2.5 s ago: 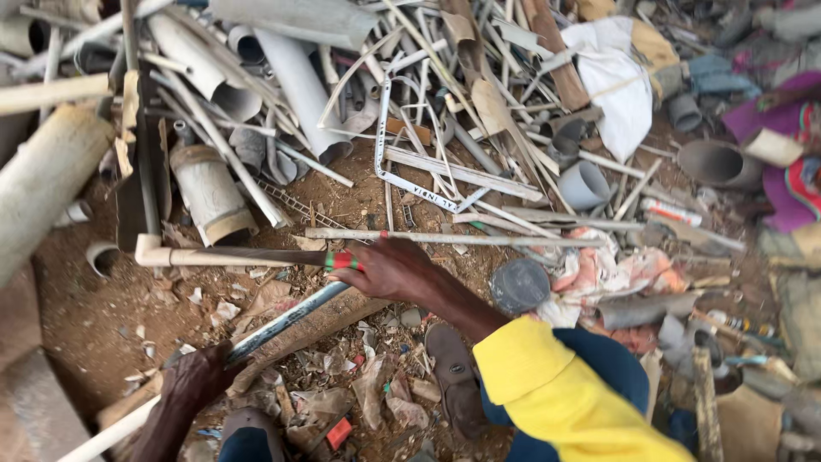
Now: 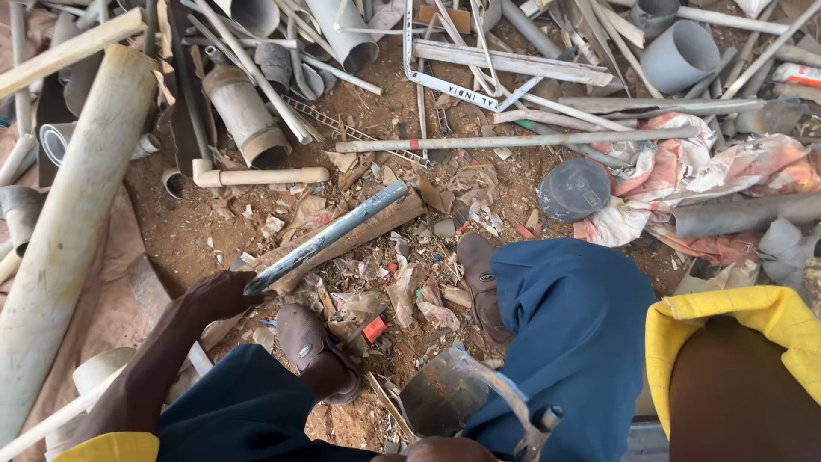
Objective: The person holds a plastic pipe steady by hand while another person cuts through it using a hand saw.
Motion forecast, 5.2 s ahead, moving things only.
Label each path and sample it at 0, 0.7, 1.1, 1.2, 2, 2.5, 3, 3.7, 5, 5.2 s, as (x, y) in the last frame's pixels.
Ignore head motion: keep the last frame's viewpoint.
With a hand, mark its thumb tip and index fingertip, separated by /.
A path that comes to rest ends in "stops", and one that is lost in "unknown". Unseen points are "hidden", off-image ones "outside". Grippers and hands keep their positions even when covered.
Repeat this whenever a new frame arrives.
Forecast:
long white plastic pipe with blue end: (267, 278) (264, 278) (263, 277) (266, 278) (270, 275) (270, 268) (284, 246) (254, 229) (253, 256) (255, 256)
knife with red and green handle: hidden (190, 309) (318, 131) (310, 127) (349, 124) (348, 128) (346, 128) (366, 121) (416, 174) (420, 176)
left hand: (268, 300)/(254, 291) (263, 297)/(249, 285) (262, 300)/(248, 298) (265, 300)/(252, 299) (268, 302)/(259, 299) (266, 294)/(255, 293) (279, 273)/(264, 274) (247, 246)/(237, 237) (303, 244)/(293, 244) (301, 242)/(293, 245)

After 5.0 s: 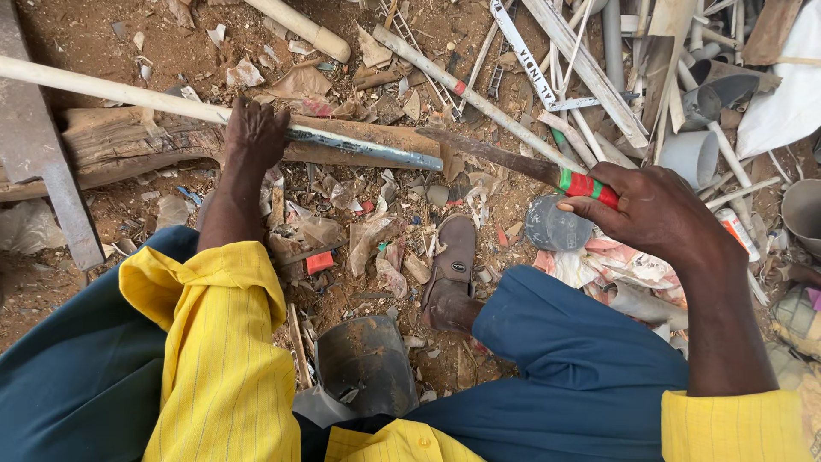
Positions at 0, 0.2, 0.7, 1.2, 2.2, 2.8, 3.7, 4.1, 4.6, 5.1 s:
long white plastic pipe with blue end: (216, 114) (216, 115) (217, 134) (212, 140) (227, 146) (228, 148) (230, 154) stops
knife with red and green handle: (532, 168) (532, 172) (539, 168) (532, 165) (482, 167) (384, 201) (387, 212) (398, 209) (385, 213) (385, 204)
left hand: (288, 136)/(274, 127) (286, 131)/(272, 128) (278, 133)/(265, 135) (292, 150)/(269, 136) (314, 159)/(291, 133) (317, 158)/(290, 142) (318, 160)/(286, 155) stops
right hand: (569, 211)/(589, 193) (564, 214)/(587, 194) (571, 211)/(595, 192) (564, 207)/(583, 188) (500, 195)/(524, 200) (387, 207)/(394, 222) (394, 222)/(396, 229) (402, 218)/(406, 222) (399, 225)/(403, 224) (397, 230)/(405, 225)

